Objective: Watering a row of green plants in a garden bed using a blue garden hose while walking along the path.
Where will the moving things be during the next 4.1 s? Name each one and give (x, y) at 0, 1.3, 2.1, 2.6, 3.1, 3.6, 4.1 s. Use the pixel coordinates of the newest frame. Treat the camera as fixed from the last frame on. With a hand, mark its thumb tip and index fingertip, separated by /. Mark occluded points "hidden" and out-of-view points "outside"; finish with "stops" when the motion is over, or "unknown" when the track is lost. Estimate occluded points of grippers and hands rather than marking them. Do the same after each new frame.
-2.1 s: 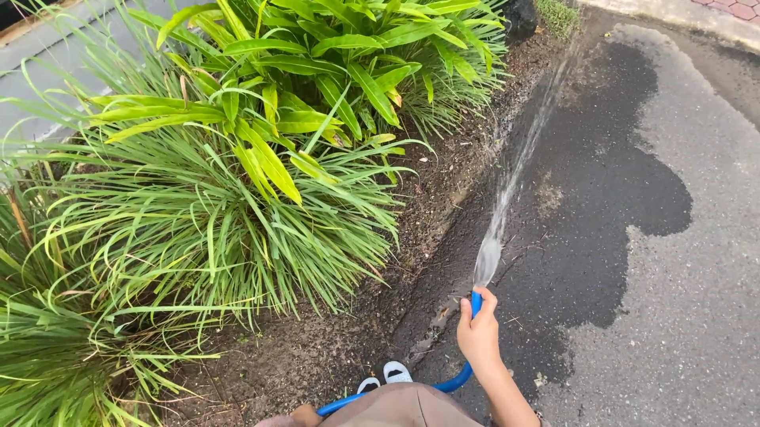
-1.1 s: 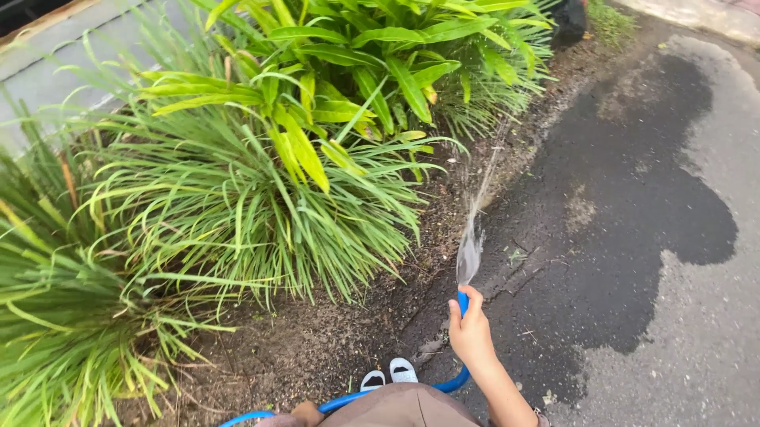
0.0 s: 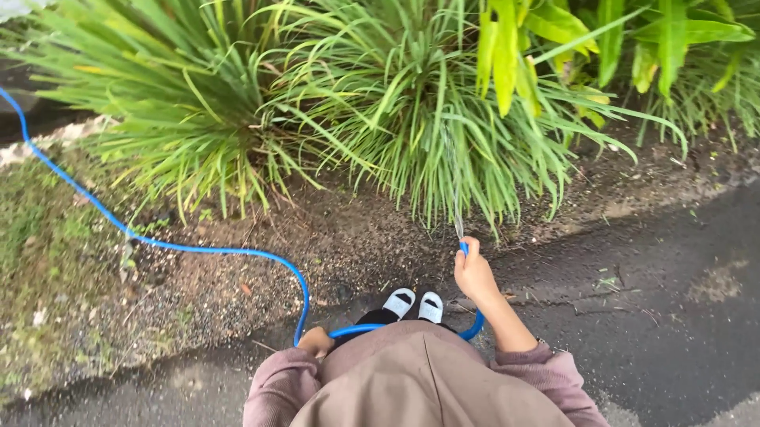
blue garden hose: (468, 334) (466, 320) (475, 320) (474, 319) (476, 315) (474, 327) (480, 334)
left hand: (330, 342)/(326, 345) (331, 335)/(330, 341) (345, 316)/(342, 322) (350, 318)/(344, 321) (360, 316)/(354, 321) (354, 322)/(350, 324) (352, 319)/(349, 322)
right hand: (459, 251)/(462, 242) (476, 237)/(482, 226) (574, 243)/(549, 269) (569, 243)/(556, 268) (581, 232)/(572, 255) (543, 256)/(542, 279) (539, 265)/(538, 288)

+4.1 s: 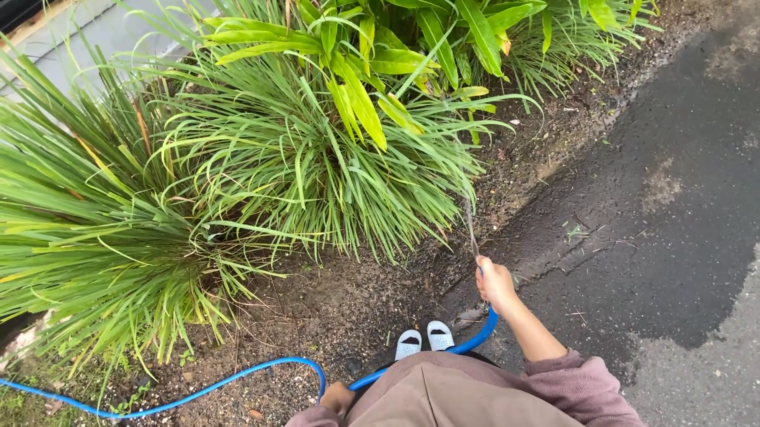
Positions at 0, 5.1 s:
right hand: (477, 258)/(486, 280) (480, 243)/(484, 268)

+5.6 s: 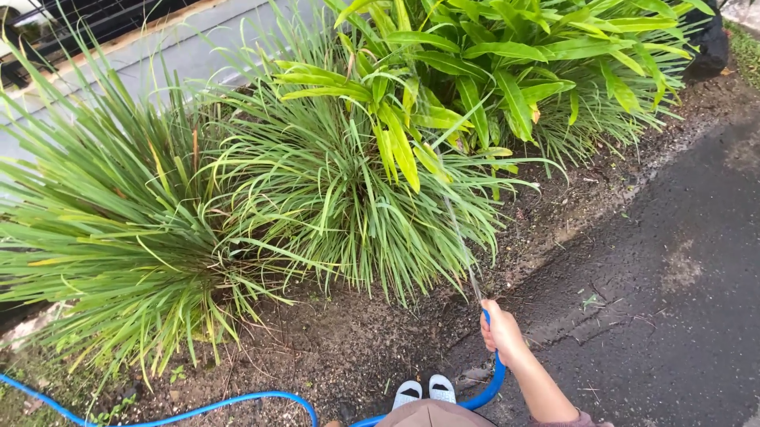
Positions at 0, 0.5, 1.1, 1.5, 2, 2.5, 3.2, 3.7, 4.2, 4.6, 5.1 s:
blue garden hose: (477, 402) (478, 408) (472, 404) (459, 402) (448, 401) (450, 403) (449, 400) (446, 401) (444, 401) (446, 403) (454, 410)
right hand: (482, 302)/(490, 328) (478, 309)/(488, 334) (457, 325)/(462, 346) (447, 318)/(455, 345) (434, 310)/(443, 332) (433, 312)/(443, 335) (439, 307)/(446, 332) (431, 316)/(443, 335) (427, 316)/(437, 336) (433, 316)/(444, 335) (455, 319)/(465, 340)

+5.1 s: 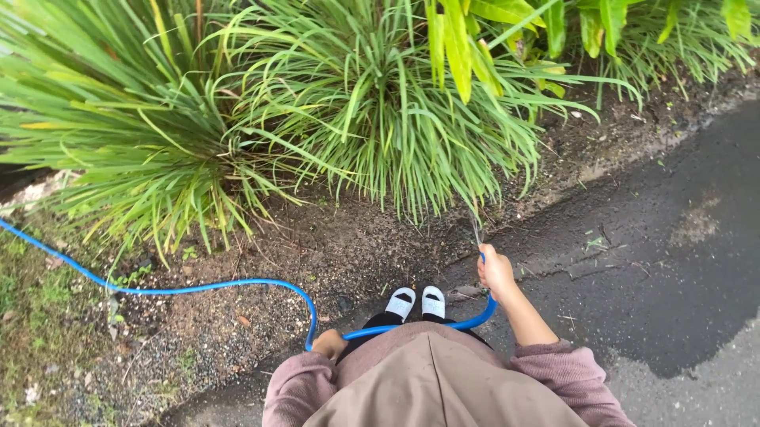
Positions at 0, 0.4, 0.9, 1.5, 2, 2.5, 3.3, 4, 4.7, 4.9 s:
blue garden hose: (461, 326) (466, 323) (469, 311) (467, 297) (455, 295) (456, 293) (456, 292) (452, 293) (439, 293) (438, 294)
left hand: (346, 342)/(344, 350) (352, 336)/(349, 341) (360, 328)/(356, 331) (367, 327)/(362, 333) (368, 327)/(362, 331) (366, 329)/(358, 333) (362, 330)/(357, 334) (361, 335)/(355, 340) (357, 345)/(351, 350) (356, 345)/(351, 349)
right hand: (481, 247)/(488, 269) (514, 247)/(515, 270) (541, 250)/(535, 272) (537, 241)/(530, 261) (522, 232)/(516, 252) (522, 231)/(516, 250) (525, 230)/(518, 248) (517, 228)/(511, 248) (493, 225)/(490, 245) (496, 227)/(493, 245)

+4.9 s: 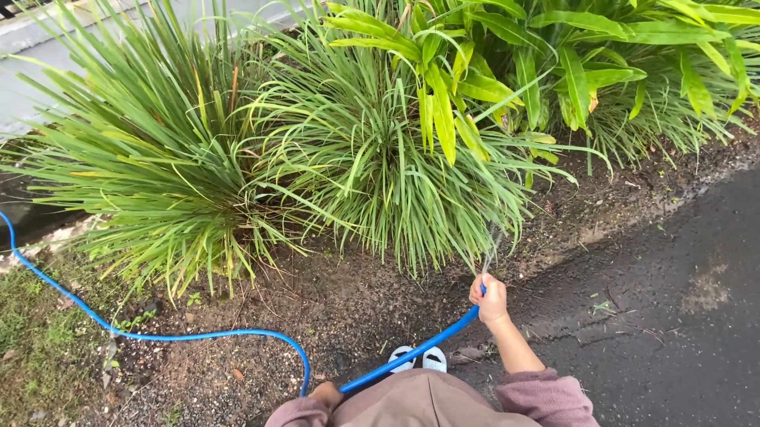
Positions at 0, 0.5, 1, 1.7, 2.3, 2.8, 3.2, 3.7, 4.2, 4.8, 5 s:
blue garden hose: (430, 343) (430, 345) (426, 342) (419, 339) (407, 338) (403, 341) (415, 339) (423, 333) (404, 352) (349, 398) (339, 407)
left hand: (346, 396)/(340, 402) (345, 395)/(339, 404) (342, 399)/(338, 407) (339, 399)/(339, 406) (336, 401)/(333, 410) (337, 410)/(330, 418) (341, 406)/(335, 416) (359, 396)/(357, 400) (348, 419)/outside outside outside
right hand: (484, 275)/(481, 293) (487, 272)/(481, 293) (477, 273)/(474, 289) (464, 269)/(463, 288) (447, 266)/(445, 283) (440, 272)/(440, 288) (457, 270)/(456, 288) (475, 265)/(474, 285) (447, 271)/(447, 294) (368, 311)/(374, 333) (360, 320)/(366, 341)

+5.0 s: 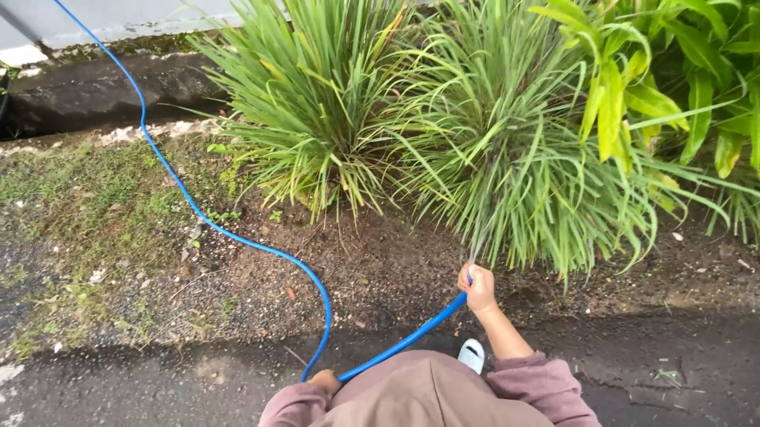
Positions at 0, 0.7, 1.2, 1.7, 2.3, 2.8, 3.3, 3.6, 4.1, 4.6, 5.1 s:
blue garden hose: (413, 337) (374, 358) (357, 368) (349, 369) (345, 371) (346, 374) (352, 377) (352, 378) (365, 385) (361, 375) (374, 360)
left hand: (339, 383)/(338, 389) (304, 411)/(302, 416) outside outside outside outside outside outside (282, 426)/outside (293, 418)/(282, 426) (307, 408)/(293, 420)
right hand: (469, 264)/(467, 285) (422, 276)/(422, 297) (395, 286)/(395, 305) (382, 282)/(381, 301) (376, 274)/(376, 294) (370, 269)/(370, 292) (371, 267)/(372, 291) (370, 269)/(372, 293) (376, 277)/(376, 301) (395, 268)/(398, 291) (412, 267)/(412, 292)

